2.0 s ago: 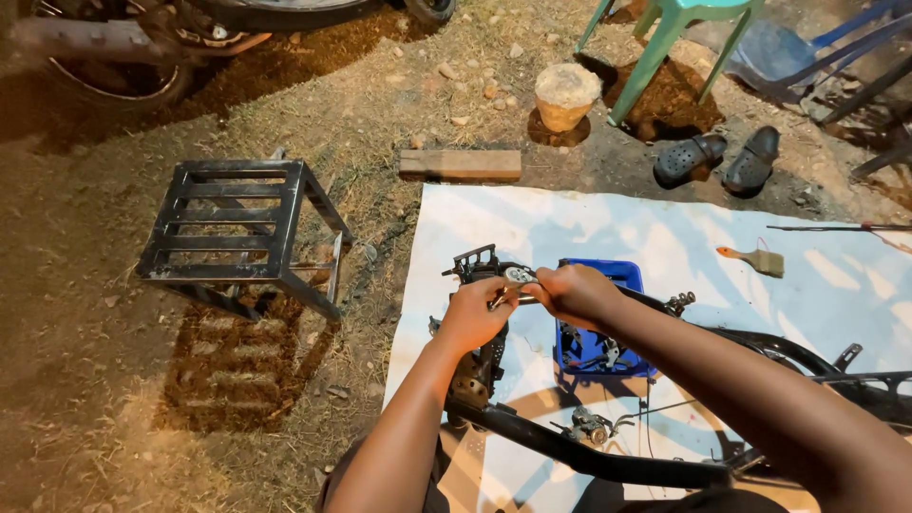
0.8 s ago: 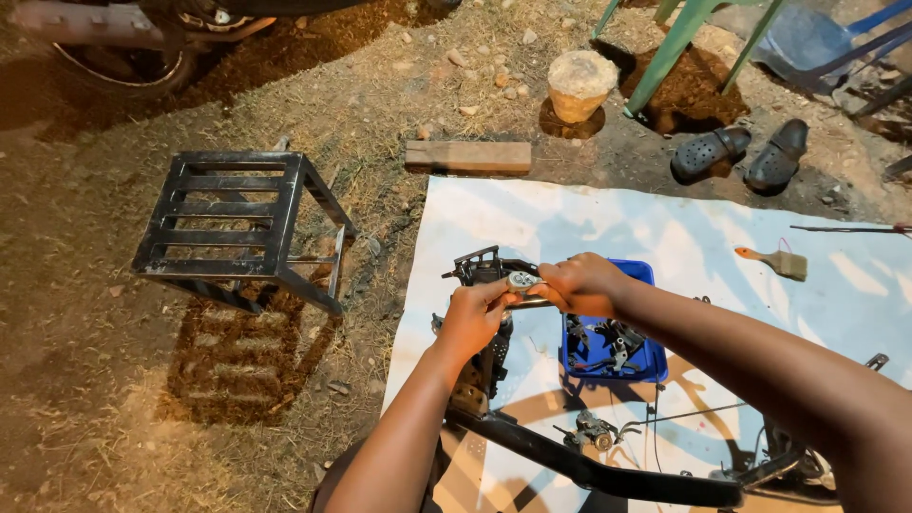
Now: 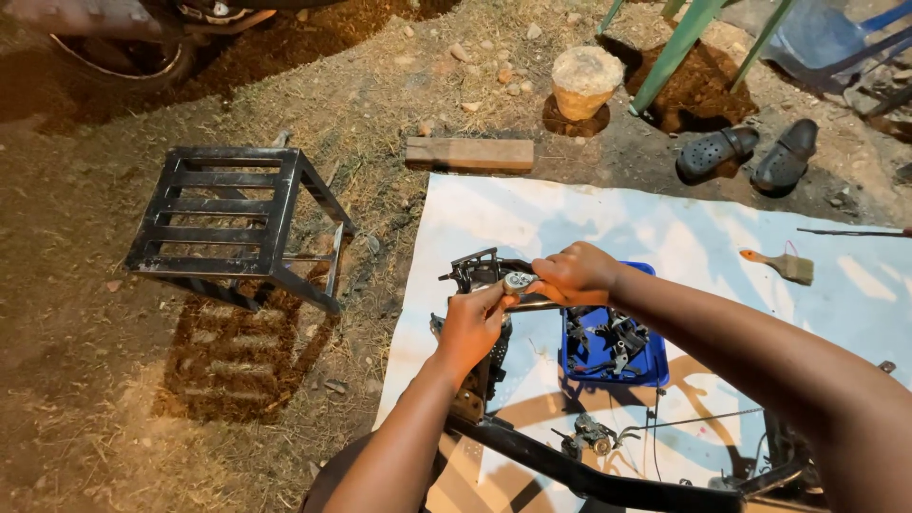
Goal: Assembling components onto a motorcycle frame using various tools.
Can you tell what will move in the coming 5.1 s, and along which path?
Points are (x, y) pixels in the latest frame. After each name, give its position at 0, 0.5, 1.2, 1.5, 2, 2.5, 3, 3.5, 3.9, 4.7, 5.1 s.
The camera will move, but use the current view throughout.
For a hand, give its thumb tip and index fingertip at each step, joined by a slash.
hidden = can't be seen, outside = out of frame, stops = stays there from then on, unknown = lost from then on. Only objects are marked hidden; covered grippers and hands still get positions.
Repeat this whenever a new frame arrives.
ratchet wrench with extension bar: (523, 282) (522, 285) (522, 281) (522, 289) (515, 294) (518, 299) (517, 306) (518, 307) (511, 306) (516, 301) (511, 298)
left hand: (509, 298)/(515, 279) (510, 302)/(517, 283) (533, 279)/(531, 299) (521, 280)/(525, 293) (512, 294)/(519, 303) (520, 292)/(528, 309) (514, 290)/(507, 316) (510, 297)/(499, 325) (509, 283)/(522, 314) (516, 282)/(525, 310) (510, 276)/(519, 302)
right hand: (533, 289)/(548, 275) (535, 288)/(549, 273) (535, 289)/(542, 284) (540, 277)/(543, 275) (580, 267)/(563, 280) (606, 276)/(575, 289) (597, 322)/(565, 318) (597, 296)/(573, 310) (579, 278)/(570, 291) (563, 267)/(557, 285) (552, 254)/(550, 272)

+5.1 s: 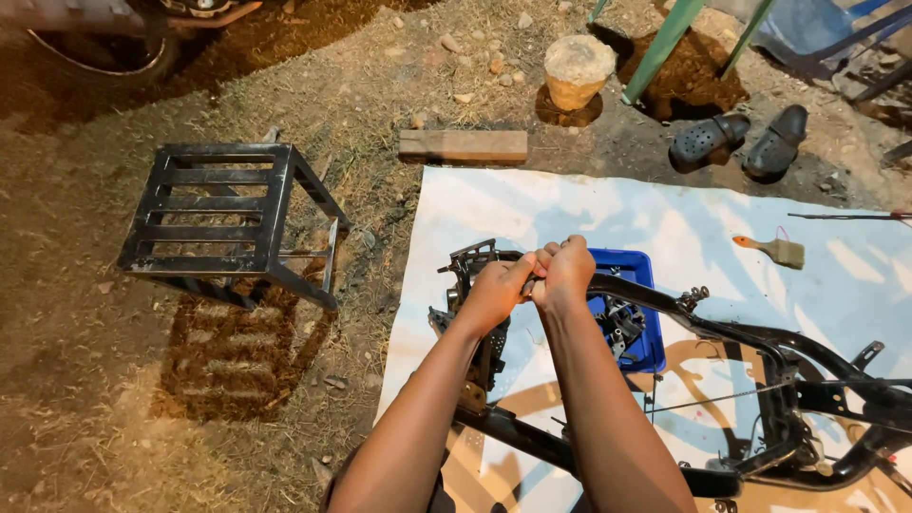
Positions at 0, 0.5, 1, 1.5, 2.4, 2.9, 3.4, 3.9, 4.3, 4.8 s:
ratchet wrench with extension bar: (532, 279) (524, 274) (518, 269) (512, 262) (503, 254) (498, 250) (497, 248) (489, 248) (485, 250) (486, 257)
left hand: (531, 257)/(541, 284) (521, 252)/(533, 275) (512, 246)/(525, 270) (501, 240)/(519, 256) (489, 241)/(511, 262) (484, 242)/(508, 262) (484, 244)/(512, 255) (483, 244)/(509, 252) (483, 246)/(499, 236) (486, 255)/(501, 241)
right hand: (570, 235)/(569, 253) (553, 224)/(555, 238) (533, 211)/(537, 223) (513, 203)/(521, 214) (490, 194)/(500, 207) (477, 195)/(491, 207) (464, 199)/(479, 212) (453, 205)/(474, 214) (447, 210)/(470, 217) (434, 228)/(458, 232)

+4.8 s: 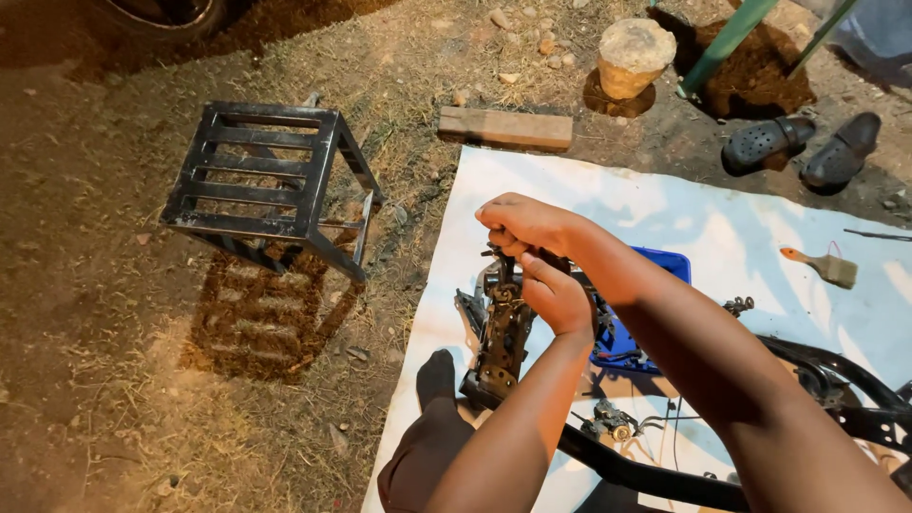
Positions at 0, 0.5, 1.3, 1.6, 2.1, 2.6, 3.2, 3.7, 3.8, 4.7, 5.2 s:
ratchet wrench with extension bar: (529, 254) (525, 267) (565, 253) (567, 251) (578, 257) (583, 265) (585, 266) (575, 270) (566, 271) (561, 268) (610, 261)
left hand: (529, 251)/(545, 238) (530, 265)/(547, 254) (542, 260)/(544, 256) (556, 273)/(552, 257) (550, 272)/(555, 261) (562, 280)/(559, 265) (594, 247)/(583, 280) (576, 245)/(567, 284) (567, 243)/(576, 273) (551, 290)/(553, 282) (530, 258)/(533, 254)
right hand: (478, 218)/(503, 225) (462, 250)/(490, 248) (537, 176)/(554, 197) (601, 177)/(596, 197) (667, 266)/(641, 264) (666, 269)/(642, 262) (639, 224)/(626, 239) (597, 199)/(590, 215) (577, 192)/(576, 206) (530, 195)/(541, 206) (593, 167)/(610, 186)

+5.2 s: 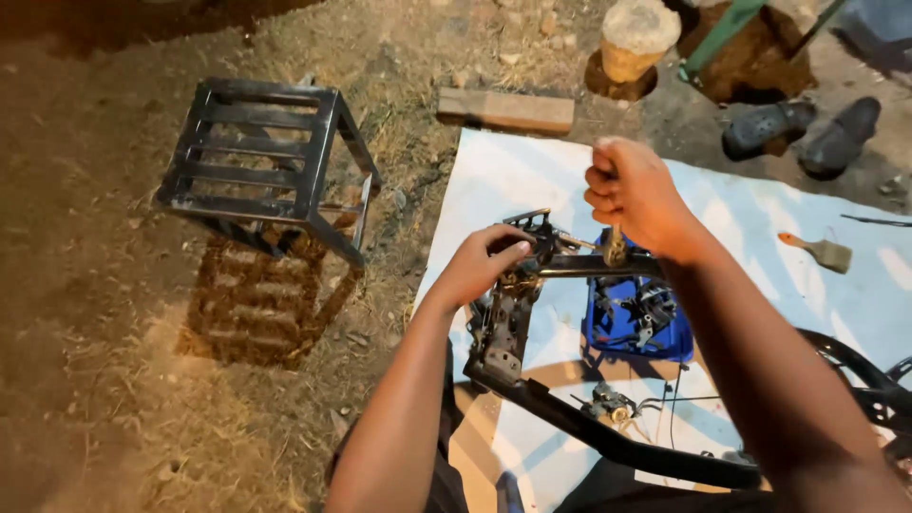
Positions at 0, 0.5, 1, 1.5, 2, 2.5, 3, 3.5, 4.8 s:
ratchet wrench with extension bar: (611, 249) (650, 322) (634, 345) (618, 340) (615, 333) (623, 336) (634, 316) (611, 267) (586, 334)
black motorcycle frame: (710, 348) (730, 352) (744, 361) (744, 361) (744, 361) (744, 361) (744, 361) (744, 361) (731, 354)
left hand: (528, 248)/(532, 243) (536, 255)/(536, 250) (567, 269)/(574, 263) (611, 334)/(619, 315) (581, 271)/(576, 256) (573, 260)/(573, 247) (564, 248)/(570, 240) (518, 238)/(524, 242) (495, 267)/(493, 283)
right hand: (594, 153)/(612, 172) (724, 231)/(724, 259) (734, 289)/(730, 313) (694, 284)/(689, 306) (704, 279)/(696, 299) (732, 273)/(719, 298) (689, 283)/(692, 302) (613, 322)/(589, 309) (587, 340)/(578, 336)

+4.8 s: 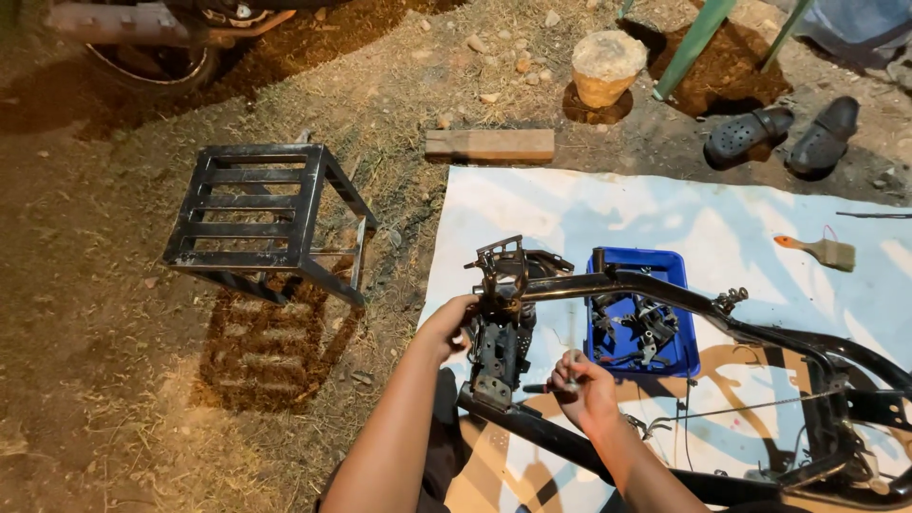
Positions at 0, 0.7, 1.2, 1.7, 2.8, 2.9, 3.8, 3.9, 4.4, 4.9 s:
ratchet wrench with extension bar: (573, 356) (535, 308) (531, 304) (533, 303) (542, 304) (545, 306) (563, 324) (565, 320) (540, 311) (512, 286)
left hand: (476, 297)/(476, 313) (473, 294)/(480, 313) (475, 293)/(486, 310) (480, 291)/(497, 301) (480, 287)/(493, 298) (483, 287)/(493, 301) (485, 290)/(493, 298) (485, 288)/(492, 300) (490, 287)/(492, 297) (494, 285)/(496, 292)
right hand: (574, 363)/(565, 359) (527, 307)/(516, 308) (525, 304)/(522, 312) (526, 302)/(524, 310) (551, 310)/(544, 317) (552, 313)/(546, 319) (565, 335)/(565, 322) (570, 331)/(571, 319) (547, 320)/(542, 305) (524, 284)/(523, 284)

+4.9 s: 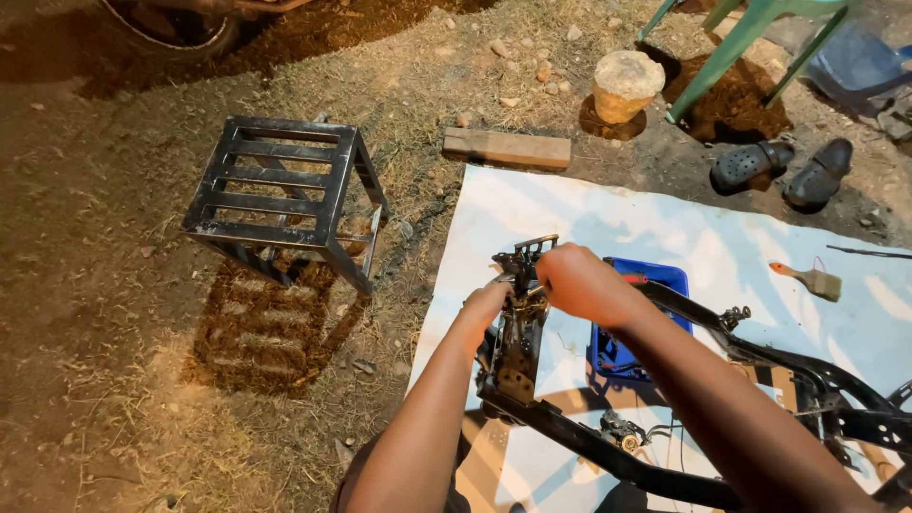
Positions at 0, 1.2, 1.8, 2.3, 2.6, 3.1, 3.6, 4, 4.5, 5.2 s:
ratchet wrench with extension bar: (543, 289) (519, 282) (561, 274) (563, 273) (558, 274) (556, 279) (562, 269) (554, 262) (550, 256) (547, 262)
left hand: (513, 286)/(511, 294) (540, 298)/(529, 275) (533, 289)/(530, 279) (532, 288)/(526, 278) (531, 284)/(524, 274) (541, 253)/(558, 267) (543, 261)/(551, 261) (542, 263)/(544, 265) stops
right hand: (556, 289)/(554, 289) (541, 286)/(540, 284) (556, 286)/(580, 295) (596, 298)/(589, 303) (620, 295)/(596, 297) (625, 285)/(608, 314) (626, 243)/(624, 270) (594, 206)/(610, 235) (567, 201)/(591, 219) (622, 234)/(594, 239)

